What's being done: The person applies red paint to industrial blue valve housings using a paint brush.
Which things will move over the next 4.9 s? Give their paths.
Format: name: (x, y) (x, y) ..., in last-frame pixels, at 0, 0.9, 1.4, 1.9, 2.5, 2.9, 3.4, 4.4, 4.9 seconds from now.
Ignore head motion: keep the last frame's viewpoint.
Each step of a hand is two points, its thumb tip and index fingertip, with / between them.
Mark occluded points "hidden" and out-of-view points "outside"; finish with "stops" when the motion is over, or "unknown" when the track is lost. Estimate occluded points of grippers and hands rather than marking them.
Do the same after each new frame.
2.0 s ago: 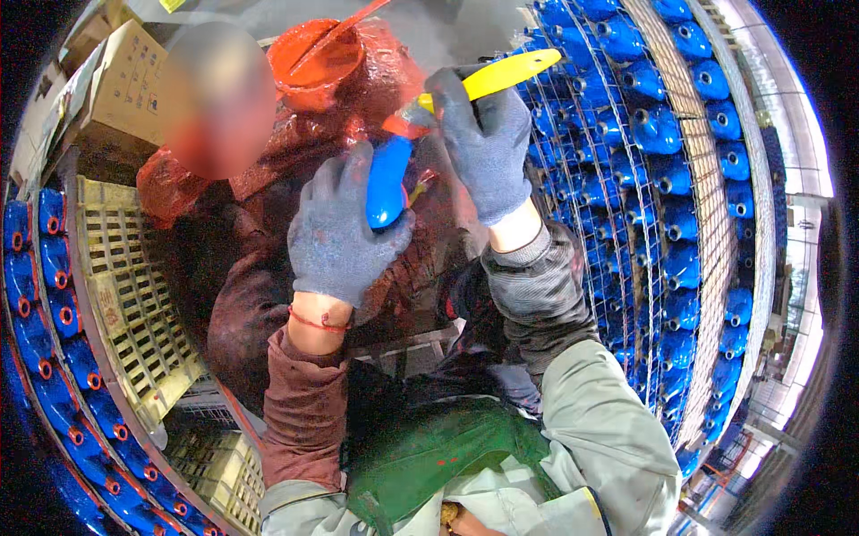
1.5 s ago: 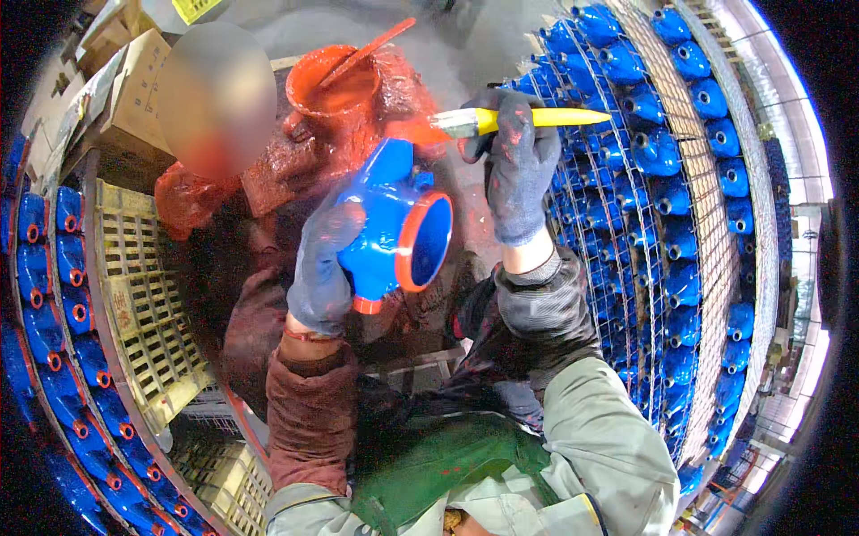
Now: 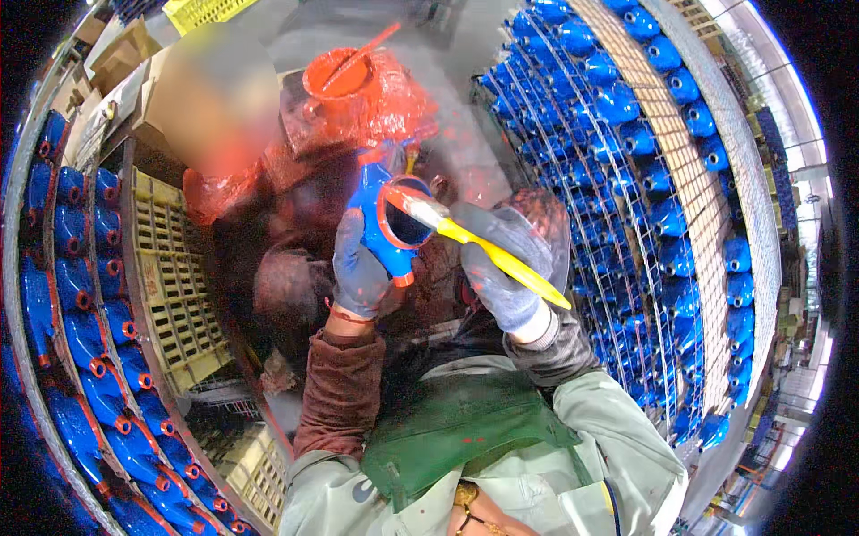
yellow-handled paint brush: (467, 239) (517, 202) (478, 253) (527, 216) (549, 289) (563, 302) (540, 298) (533, 289) (525, 277)
blue valve housing: (392, 217) (397, 232) (372, 216) (355, 221) (418, 311) (443, 328) (442, 322) (444, 333) (417, 338)
left hand: (345, 207)/(396, 181) (345, 214)/(392, 195) (321, 220)/(354, 184) (377, 253)/(306, 202) (438, 329)/(411, 316) (452, 339)/(428, 320) (454, 337)/(435, 294) (452, 332)/(422, 290) (377, 315)/(451, 301)
right hand: (458, 250)/(461, 215) (494, 211)/(484, 192) (473, 258)/(465, 252) (549, 226)/(542, 197) (560, 284)/(543, 275) (564, 305)/(544, 290) (521, 298)/(521, 284) (524, 287)/(513, 273) (537, 277)/(522, 269)

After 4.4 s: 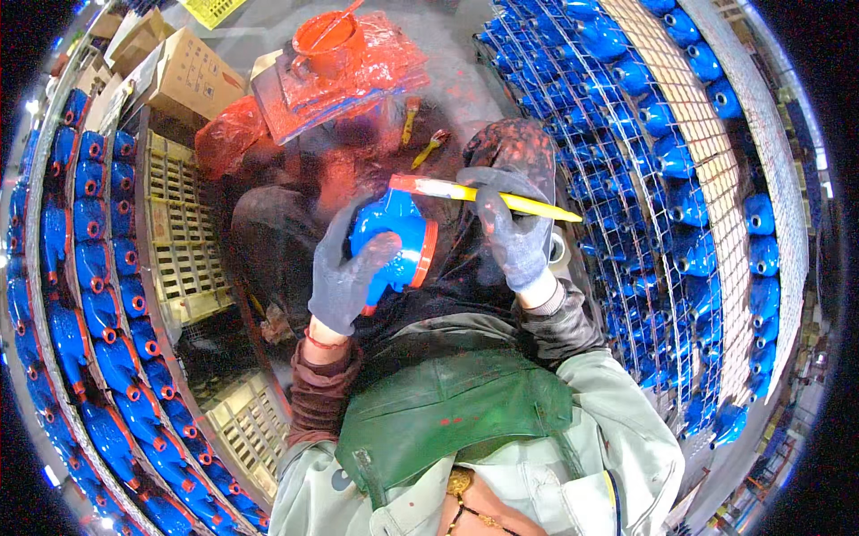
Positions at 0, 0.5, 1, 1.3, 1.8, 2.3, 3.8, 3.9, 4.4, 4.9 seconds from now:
yellow-handled paint brush: (489, 197) (483, 187) (478, 184) (493, 159) (429, 111) (425, 135) (759, 226) (765, 235) (732, 196) (628, 34)
blue valve housing: (393, 244) (366, 249) (362, 242) (344, 215) (194, 268) hidden hidden hidden hidden hidden
blue valve housing: hidden hidden hidden hidden hidden hidden (754, 215) (758, 221) (747, 208) (436, 106)
left hand: (395, 238)/(375, 202) (326, 222)/(404, 213) (340, 221)/(405, 211) (313, 221)/(397, 202) (143, 293)/(168, 244) unknown
right hand: (476, 192)/(465, 179) (495, 186)/(480, 179) (474, 180)/(463, 169) (496, 159)/(491, 148) (432, 108)/(432, 90) (429, 130)/(423, 130) (746, 239)/(759, 212) (747, 244)/(762, 219) (723, 214)/(729, 193) (635, 57)/(605, 9)

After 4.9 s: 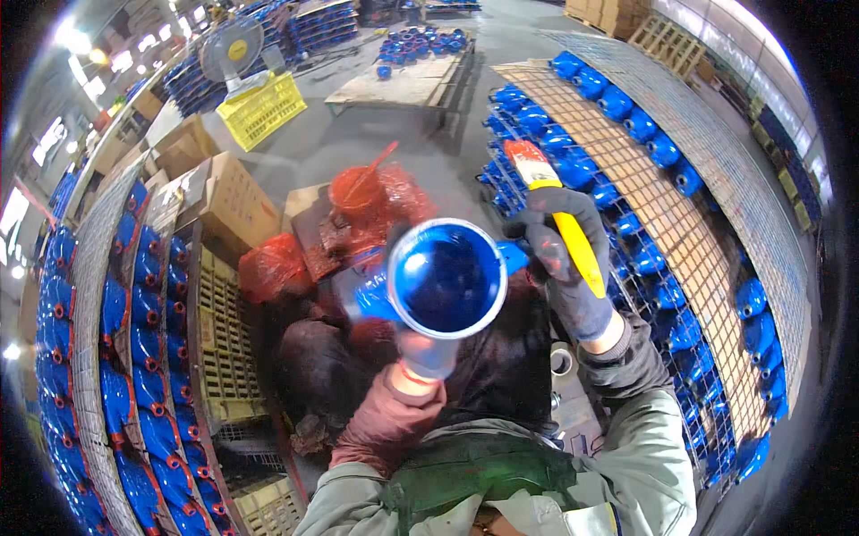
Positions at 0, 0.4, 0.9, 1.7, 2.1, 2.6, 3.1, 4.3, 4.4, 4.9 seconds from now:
yellow-handled paint brush: (556, 212) (437, 200) (386, 183) (405, 171) (418, 189) (415, 189) (414, 192) (412, 191) (413, 190) (422, 179)
blue valve housing: (443, 279) (304, 256) (239, 239) (323, 230) (364, 235) (363, 228) (359, 241) (391, 265) (393, 263) (368, 239)
left hand: (368, 292)/(429, 236) (242, 235)/(290, 216) (210, 270)/(225, 232) (338, 250)/(288, 227) (387, 269)/(334, 220) (392, 263)/(332, 215) (313, 248)/(344, 237) (379, 251)/(434, 267) (381, 249)/(437, 267) (325, 241)/(371, 223)
right hand: (554, 235)/(545, 190) (435, 194)/(428, 182) (380, 183)/(385, 179) (423, 158)/(408, 163) (432, 189)/(424, 195) (419, 185)/(424, 184) (419, 186)/(423, 185) (427, 175)/(406, 174) (427, 175)/(407, 174) (434, 167)/(422, 174)

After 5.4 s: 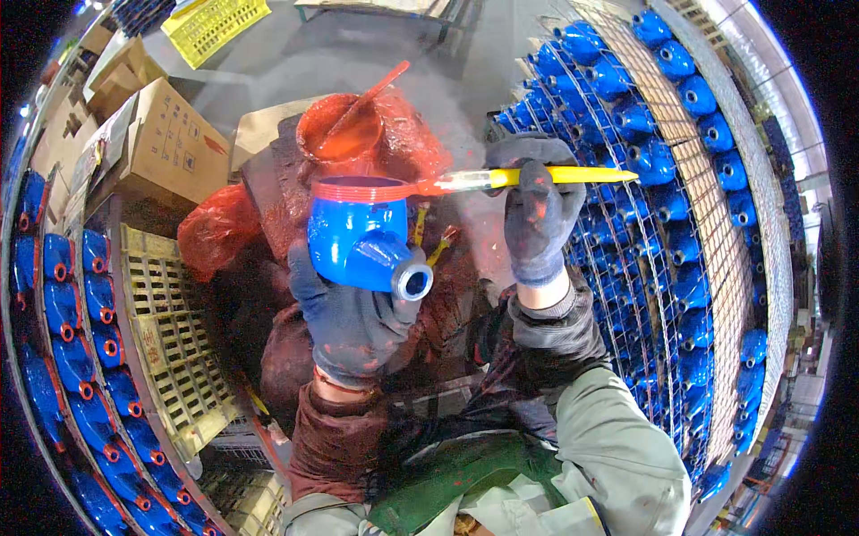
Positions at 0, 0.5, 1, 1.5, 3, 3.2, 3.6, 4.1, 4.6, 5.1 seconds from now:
yellow-handled paint brush: (513, 177) (540, 198) (508, 217) (499, 160) (500, 137) (467, 167) (478, 179) (429, 177) (453, 146) (495, 157)
blue valve housing: (362, 236) (388, 254) (350, 237) (358, 237) (387, 260) (397, 245) (402, 259) (386, 296) (412, 263) (376, 271)
left hand: (288, 251)/(373, 214) (413, 287)/(369, 246) (358, 272)/(314, 220) (375, 248)/(319, 210) (363, 265)/(369, 217) (419, 268)/(373, 222) (415, 261)/(373, 222) (346, 253)/(424, 241) (328, 249)/(407, 220) (373, 251)/(403, 225)
right hand: (529, 161)/(515, 153) (567, 176)/(547, 160) (514, 206)/(495, 191) (527, 154)/(498, 140) (535, 126)/(493, 118) (464, 154)/(454, 149) (453, 169)/(456, 173) (465, 166)/(429, 175) (496, 137)/(459, 152) (508, 146)/(491, 138)

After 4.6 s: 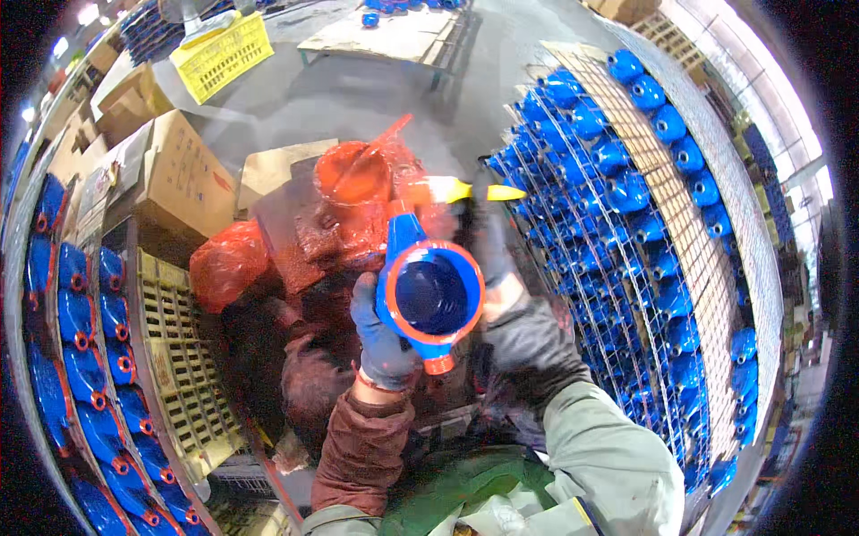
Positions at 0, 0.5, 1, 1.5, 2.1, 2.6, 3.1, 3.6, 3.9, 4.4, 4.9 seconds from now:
yellow-handled paint brush: (459, 190) (496, 199) (484, 210) (496, 277) (542, 407) (572, 419) (546, 314) (482, 319) (471, 308) (470, 291) (644, 268)
blue valve housing: (427, 291) (391, 301) (395, 278) (374, 268) (436, 446) (455, 455) (334, 520) hidden hidden hidden hidden
left hand: (357, 278)/(422, 254) (391, 282)/(415, 260) (385, 269)/(432, 242) (313, 277)/(368, 237) (446, 463)/(453, 468) (468, 477)/(482, 479) outside/(279, 514) unknown
right hand: (494, 181)/(464, 195) (506, 190)/(492, 183) (502, 201)/(476, 202) (519, 272)/(494, 273) (544, 406)/(535, 388) (587, 413)/(568, 408) (538, 322)/(550, 289) (490, 312)/(474, 307) (479, 305)/(467, 299) (476, 299)/(465, 282) (627, 293)/(632, 271)

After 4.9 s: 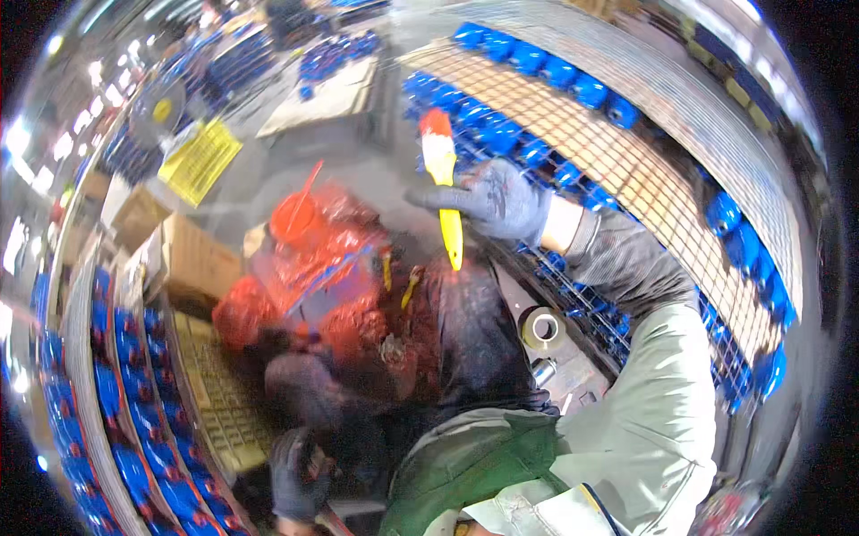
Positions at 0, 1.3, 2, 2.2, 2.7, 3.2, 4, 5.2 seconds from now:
yellow-handled paint brush: (444, 185) (600, 103) (375, 201) (328, 197) (319, 204) (329, 201) (322, 213) (332, 211)
blue valve housing: (621, 113) (589, 104) (245, 279) (229, 288) (190, 300) (234, 280) (293, 260) (283, 268)
left hand: (334, 469)/(315, 438) (361, 374)/(345, 355) (201, 273)/(240, 228) (198, 307)/(211, 273) (180, 333)/(190, 289) (234, 301)/(230, 286) (328, 290)/(268, 260) (253, 282)/(306, 251)
right hand: (457, 213)/(414, 192) (591, 132)/(583, 104) (372, 189)/(363, 175) (324, 201)/(323, 198) (315, 199)/(319, 201) (333, 189)/(329, 195) (320, 207)/(331, 201) (336, 196)/(340, 200)

